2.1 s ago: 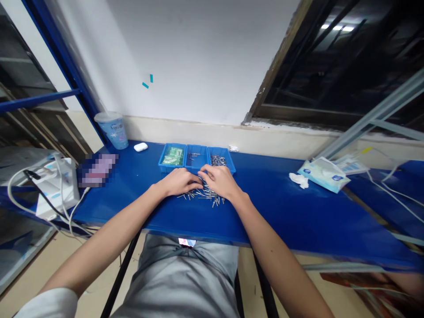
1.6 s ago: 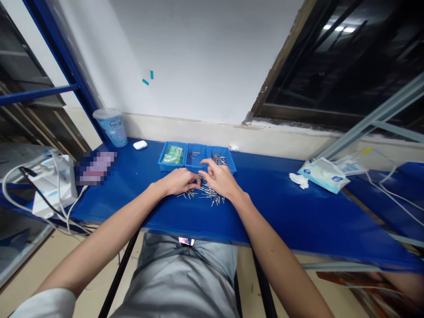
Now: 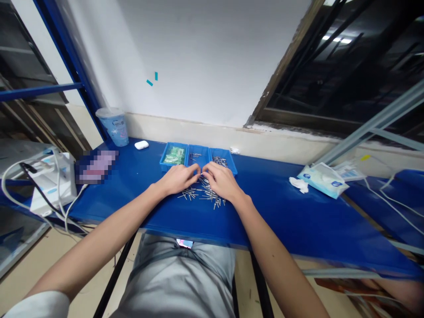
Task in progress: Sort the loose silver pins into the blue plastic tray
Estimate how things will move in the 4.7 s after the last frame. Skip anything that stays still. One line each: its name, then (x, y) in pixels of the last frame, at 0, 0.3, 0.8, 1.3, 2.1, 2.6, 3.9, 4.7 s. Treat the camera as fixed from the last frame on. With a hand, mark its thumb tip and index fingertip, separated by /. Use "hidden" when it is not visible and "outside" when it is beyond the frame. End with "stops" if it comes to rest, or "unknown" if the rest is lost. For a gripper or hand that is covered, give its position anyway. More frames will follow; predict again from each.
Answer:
silver pin: (201, 173) (200, 173) (200, 172) (199, 172) (198, 171) (200, 172) (232, 153) hidden
left hand: (199, 175)/(197, 175) (199, 174)/(197, 179) (198, 175)/(197, 179) (197, 175)/(196, 179) (197, 174)/(196, 179) (197, 174)/(194, 180) (199, 190)/(198, 189) (199, 187)/(197, 187)
right hand: (205, 172)/(202, 175) (203, 170)/(204, 177) (203, 171)/(201, 176) (203, 173)/(199, 167) (202, 172)/(200, 174) (202, 172)/(200, 174) (232, 155)/(230, 153) (205, 172)/(209, 178)

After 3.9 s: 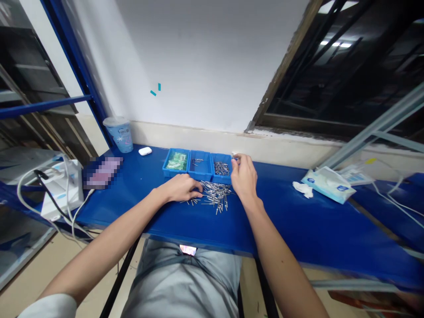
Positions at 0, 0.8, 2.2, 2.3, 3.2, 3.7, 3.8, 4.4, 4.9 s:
silver pin: hidden hidden (203, 176) (202, 176) (202, 174) (203, 176) (204, 173) (233, 158) (238, 156)
left hand: (201, 195)/(201, 193) (201, 191)/(200, 192) (200, 179)/(200, 180) (200, 180)/(199, 180) (202, 176)/(201, 177) (202, 178)/(201, 181) (202, 176)/(201, 180) (202, 180)/(200, 182) (197, 187)/(197, 188)
right hand: (234, 159)/(232, 158) (207, 176)/(211, 182) (206, 175)/(205, 179) (204, 175)/(205, 179) (205, 175)/(203, 179) (205, 175)/(202, 179) (206, 174)/(202, 176) (236, 159)/(232, 161) (237, 157)/(236, 154)

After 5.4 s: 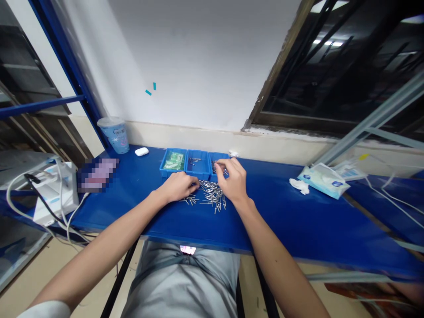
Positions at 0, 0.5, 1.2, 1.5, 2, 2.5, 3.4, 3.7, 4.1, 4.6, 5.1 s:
left hand: (197, 186)/(197, 187) (200, 191)/(196, 189) (198, 173)/(197, 173) (197, 173)/(197, 174) (200, 178)/(199, 180) (197, 178)/(200, 178) (198, 174)/(198, 180) (200, 176)/(200, 179) stops
right hand: (218, 164)/(214, 167) (211, 168)/(209, 170) (202, 176)/(201, 177) (202, 176)/(198, 179) (202, 176)/(201, 181) (200, 179)/(200, 181) (202, 175)/(199, 175) (204, 174)/(203, 179) stops

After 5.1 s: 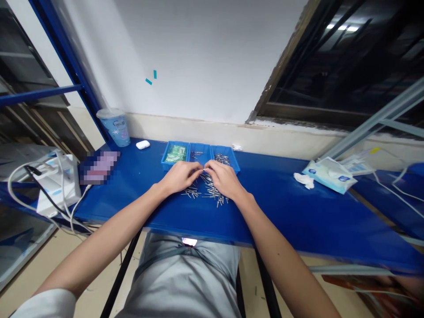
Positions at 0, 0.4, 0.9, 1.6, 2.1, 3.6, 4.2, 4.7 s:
silver pin: (203, 168) (203, 167) (203, 167) (206, 164) (239, 146) hidden hidden hidden
left hand: (202, 171)/(201, 175) (202, 170)/(200, 174) (202, 171)/(201, 175) (200, 165)/(200, 168) (194, 178)/(196, 177) (200, 174)/(199, 174) (199, 173)/(200, 172) (199, 170)/(198, 170)
right hand: (206, 168)/(204, 172) (205, 169)/(203, 169) (205, 169)/(203, 169) (214, 161)/(210, 165) (244, 151)/(240, 151) (204, 173)/(204, 177) (201, 171)/(200, 171) (204, 171)/(203, 172)

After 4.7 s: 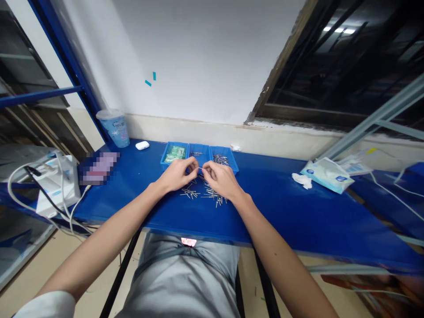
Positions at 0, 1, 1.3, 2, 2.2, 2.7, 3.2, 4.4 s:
left hand: (198, 170)/(198, 171) (197, 172)/(195, 179) stops

